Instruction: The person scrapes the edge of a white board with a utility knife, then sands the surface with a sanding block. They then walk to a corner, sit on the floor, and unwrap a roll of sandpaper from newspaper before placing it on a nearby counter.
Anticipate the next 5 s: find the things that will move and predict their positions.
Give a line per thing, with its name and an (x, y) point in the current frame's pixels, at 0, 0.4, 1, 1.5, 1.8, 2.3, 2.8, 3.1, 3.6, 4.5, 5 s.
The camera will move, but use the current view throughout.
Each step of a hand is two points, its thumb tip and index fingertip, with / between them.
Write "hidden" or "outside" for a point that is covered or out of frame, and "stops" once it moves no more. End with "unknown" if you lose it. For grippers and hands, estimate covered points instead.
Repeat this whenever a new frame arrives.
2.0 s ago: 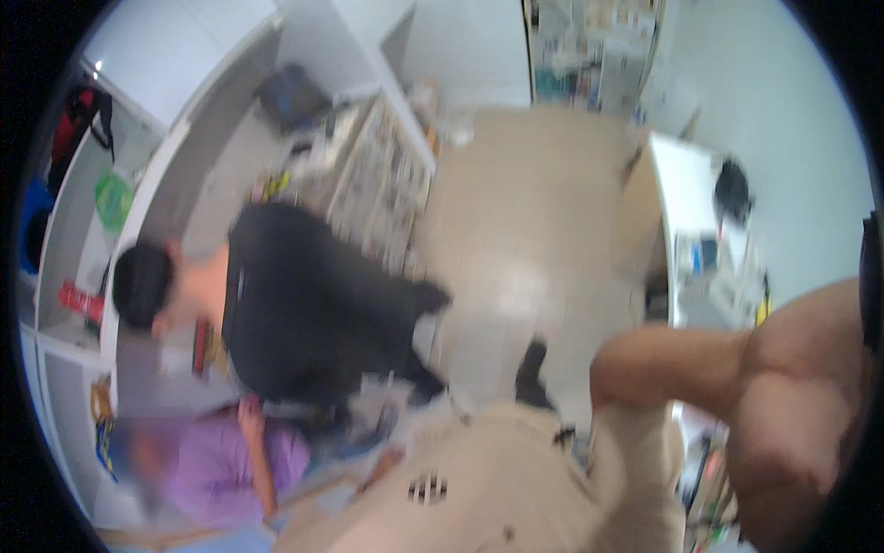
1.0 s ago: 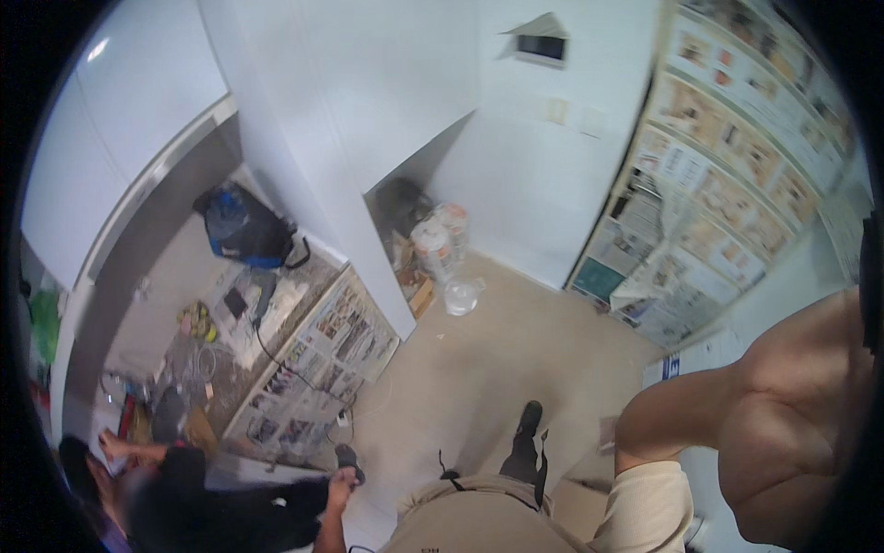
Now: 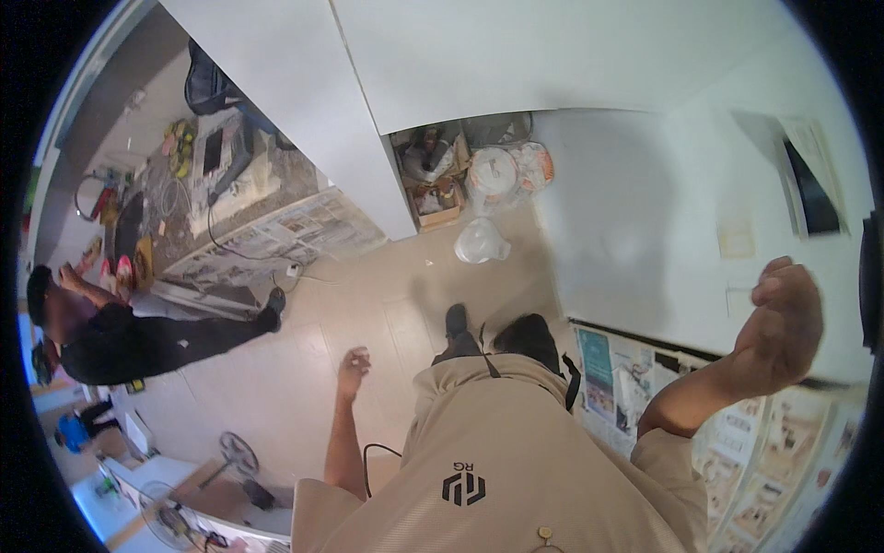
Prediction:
stack of newspapers: hidden hidden (415, 145) (419, 134) (423, 122) (430, 82) (430, 103) (425, 122) (431, 118) (429, 109) (429, 109)
left hand: (365, 365)/(366, 352) (385, 287)/(381, 279) (419, 178)/(421, 166) (403, 172)/(404, 168) (405, 174)/(405, 171) (405, 173)/(407, 171) (419, 168)/(419, 159) (430, 169)/(419, 160) (426, 162)/(412, 155) (416, 158)/(408, 153) (421, 152)/(412, 145)
right hand: (757, 319)/(767, 287) (573, 253)/(563, 250) (444, 140)/(431, 137) (403, 122)/(386, 121) (441, 107)/(428, 104) (478, 68)/(476, 55) (449, 96)/(441, 85) (448, 113)/(434, 107) (458, 117)/(443, 108) (479, 158)/(468, 138) (482, 157)/(472, 137)

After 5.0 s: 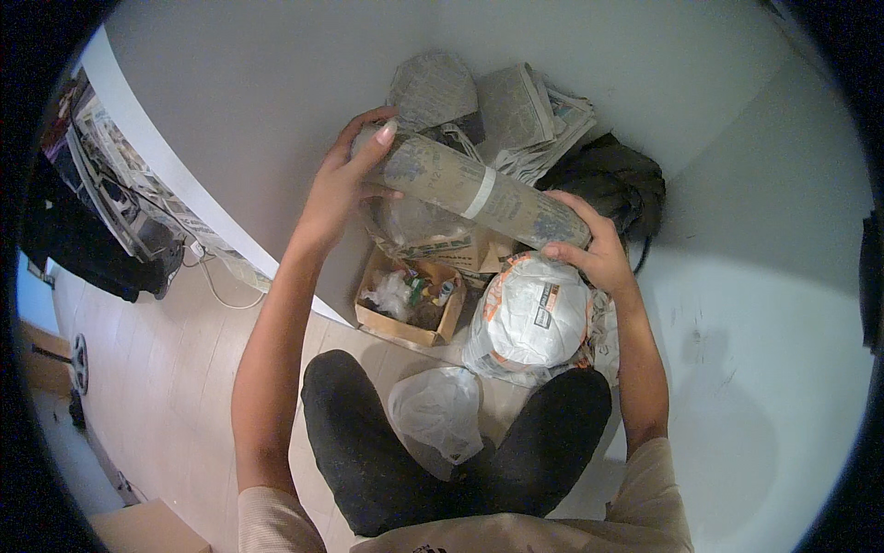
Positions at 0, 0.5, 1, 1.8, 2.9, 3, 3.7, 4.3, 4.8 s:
tan roll of sandpaper: (477, 191) (480, 186) (474, 203) (431, 334) (445, 371) (444, 371) (419, 376) (399, 411) (399, 406)
left hand: (386, 124)/(392, 117) (393, 135)/(381, 122) (389, 166)/(393, 154) (435, 364)/(423, 309) (437, 389)/(452, 348) (437, 391)/(452, 349) (439, 387)/(418, 346) (416, 410)/(396, 385) (415, 403)/(397, 383)
right hand: (543, 254)/(547, 197) (534, 257)/(556, 205) (533, 280)/(542, 227) (474, 335)/(464, 322) (503, 413)/(509, 402) (502, 412)/(509, 403) (462, 345)/(451, 305) (429, 221)/(439, 219) (389, 213)/(392, 199)

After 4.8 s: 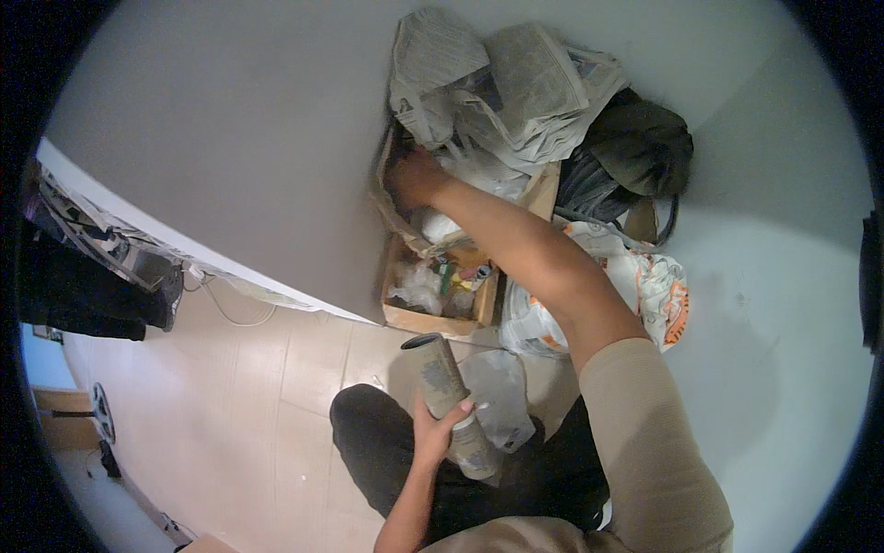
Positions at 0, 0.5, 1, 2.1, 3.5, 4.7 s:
tan roll of sandpaper: (450, 408) (442, 401) (435, 390) (483, 359) (550, 370) (554, 371)
dark curled sandpaper roll: hidden (422, 147) (422, 145) (415, 194) stops
left hand: (467, 403)/(442, 382) (459, 394)/(434, 371) (393, 370)/(438, 353) (482, 326)/(468, 280) (549, 328)/(542, 295) (552, 329)/(543, 295)
right hand: (403, 197)/(404, 182) (446, 149)/(444, 146) (472, 153)/(462, 128) (509, 386)/(514, 367) (578, 386)/(579, 380) (577, 391)/(584, 378)

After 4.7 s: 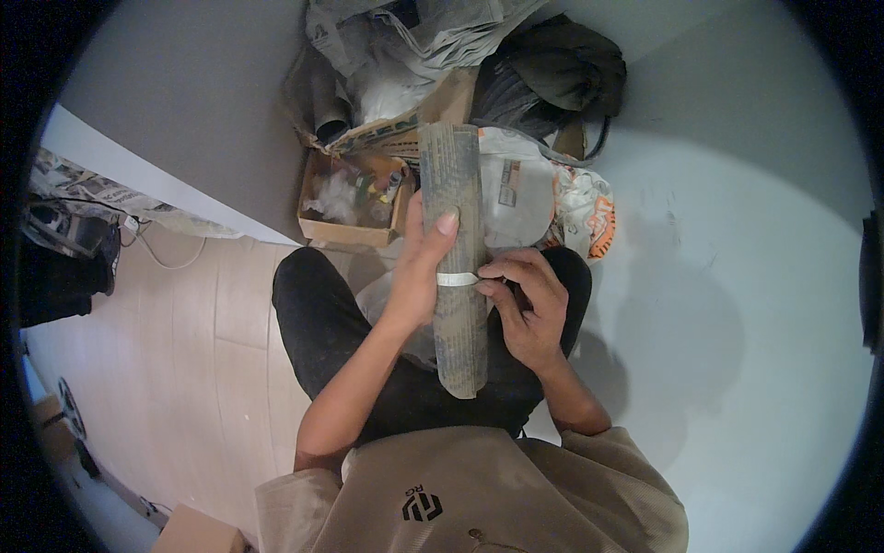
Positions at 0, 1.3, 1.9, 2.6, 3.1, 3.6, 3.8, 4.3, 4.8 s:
tan roll of sandpaper: (456, 263) (426, 240) (430, 255) (438, 251) (439, 247) (422, 245) (424, 247) (432, 253) (425, 255)
left hand: (448, 214)/(447, 189) (427, 222)/(427, 201) (377, 245)/(407, 223) (385, 229)/(378, 229) (385, 237)/(392, 206) (441, 244)/(401, 203) (449, 253)/(406, 203) (448, 263)/(406, 208) (436, 275)/(406, 219)
right hand: (483, 285)/(488, 269) (450, 297)/(467, 253) (475, 263)/(470, 236) (437, 299)/(477, 222) (444, 297)/(482, 219) (454, 281)/(448, 257) (450, 291)/(448, 270) (453, 299)/(451, 279) (445, 306)/(446, 292)

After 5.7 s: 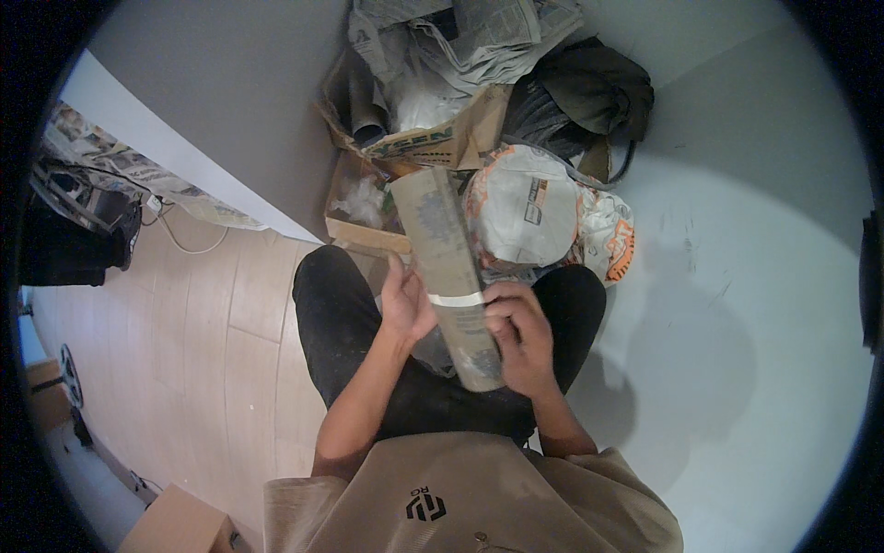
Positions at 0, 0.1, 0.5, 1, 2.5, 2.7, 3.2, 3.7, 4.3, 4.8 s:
tan roll of sandpaper: (449, 276) (460, 287) (464, 281) (440, 300) (437, 299) (434, 296) (427, 291) (453, 290) (482, 298) (487, 287)
left hand: (389, 256)/(444, 236) (396, 275)/(441, 253) (417, 274)/(445, 252) (386, 251)/(464, 246) (444, 273)/(468, 276) (448, 278)/(472, 279) (446, 283)/(469, 281) (425, 256)/(441, 252) (441, 264)/(434, 245) (447, 261)/(432, 250)
right hand: (488, 319)/(489, 313) (510, 311)/(509, 310) (527, 299)/(522, 296) (465, 347)/(465, 342) (466, 346)/(455, 295) (459, 346)/(446, 296) (426, 352)/(417, 300) (492, 326)/(491, 281) (526, 317)/(526, 294) (539, 298)/(536, 286)

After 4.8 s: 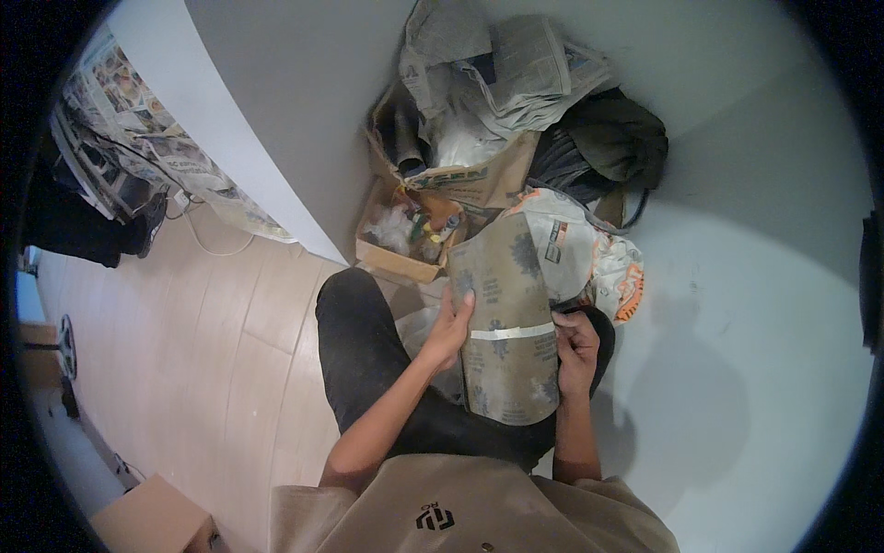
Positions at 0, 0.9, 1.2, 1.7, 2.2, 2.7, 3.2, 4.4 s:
tan roll of sandpaper: (507, 318) (501, 310) (493, 302) (465, 312) (476, 294) (444, 295) (472, 105) (499, 61)
sandpaper sheets with white tape: hidden hidden hidden (518, 305) (612, 292) (520, 263) (614, 223) (495, 179)
left hand: (471, 291)/(456, 282) (448, 281)/(436, 268) (448, 274)/(429, 262) (461, 305)/(472, 286) (473, 280)/(461, 260) (400, 269)/(457, 258) (508, 64)/(462, 53) (439, 196)/(469, 197)
right hand: (555, 330)/(553, 319) (556, 328)/(557, 309) (543, 334)/(551, 304) (584, 324)/(590, 285) (637, 327)/(625, 293) (563, 294)/(567, 259) (620, 271)/(629, 239) (486, 253)/(483, 223)

